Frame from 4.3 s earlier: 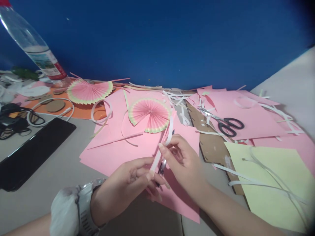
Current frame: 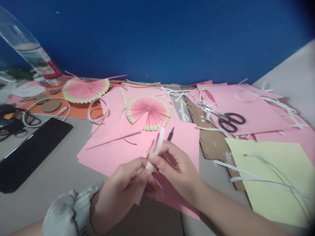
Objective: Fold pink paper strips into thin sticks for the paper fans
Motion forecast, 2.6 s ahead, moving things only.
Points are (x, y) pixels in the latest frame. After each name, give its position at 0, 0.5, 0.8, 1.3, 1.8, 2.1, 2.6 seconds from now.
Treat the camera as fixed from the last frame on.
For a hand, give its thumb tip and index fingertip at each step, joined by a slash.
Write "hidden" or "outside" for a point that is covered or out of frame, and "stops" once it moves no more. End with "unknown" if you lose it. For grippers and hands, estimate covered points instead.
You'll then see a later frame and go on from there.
pink paper strip with white tape: (150, 164) (150, 165) (151, 169) (147, 174) (147, 174) (145, 181) (145, 180)
left hand: (155, 165)/(157, 188) (156, 165)/(156, 184) (160, 171)/(160, 182) (157, 167)/(163, 163) (157, 168)/(159, 155) (156, 165)/(157, 167) (157, 163)/(153, 178)
right hand: (153, 155)/(155, 161) (157, 155)/(158, 153) (161, 153)/(160, 154) (160, 148)/(161, 151) (160, 146)/(163, 149) (155, 152)/(159, 156) (154, 155)/(155, 158)

